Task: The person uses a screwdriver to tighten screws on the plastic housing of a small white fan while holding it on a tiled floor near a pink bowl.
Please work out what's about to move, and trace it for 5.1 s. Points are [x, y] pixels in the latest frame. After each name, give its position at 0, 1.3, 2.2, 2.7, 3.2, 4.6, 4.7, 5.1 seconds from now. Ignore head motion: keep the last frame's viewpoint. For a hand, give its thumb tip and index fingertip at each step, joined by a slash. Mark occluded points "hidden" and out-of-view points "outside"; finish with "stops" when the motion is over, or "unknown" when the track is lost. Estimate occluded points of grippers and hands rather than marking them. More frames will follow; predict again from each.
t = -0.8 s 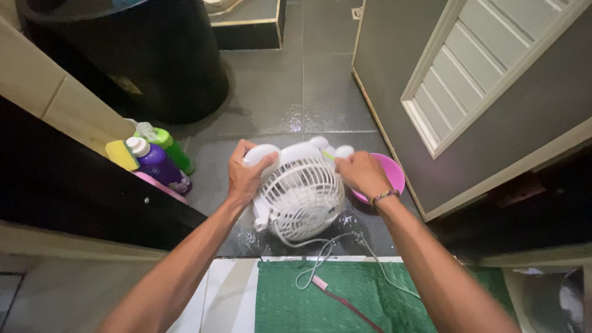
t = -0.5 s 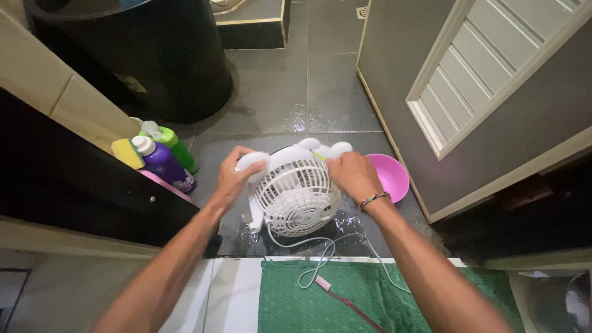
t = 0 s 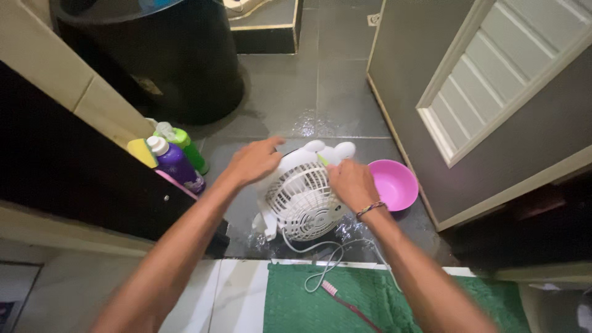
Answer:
left hand: [278, 158]/[282, 146] [302, 150]/[297, 149] stops
right hand: [330, 166]/[342, 176] [327, 168]/[327, 180] [328, 173]/[337, 171] [327, 164]/[338, 175] [320, 168]/[335, 165] [319, 172]/[333, 164] [319, 170]/[332, 165] [320, 167]/[329, 167]

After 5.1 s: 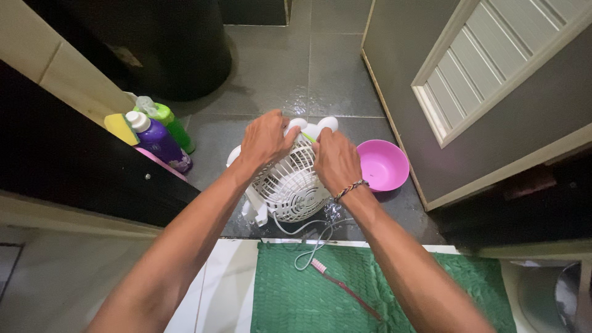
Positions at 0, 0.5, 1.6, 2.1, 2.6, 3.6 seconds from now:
green screwdriver: [310, 140] [310, 141] [318, 136] [322, 124] [306, 128] [307, 130]
right hand: [314, 145]/[323, 144] [319, 147]/[326, 137] [321, 146]/[328, 140] [318, 140]/[319, 138] [300, 136]/[307, 133] [300, 135]/[305, 130]

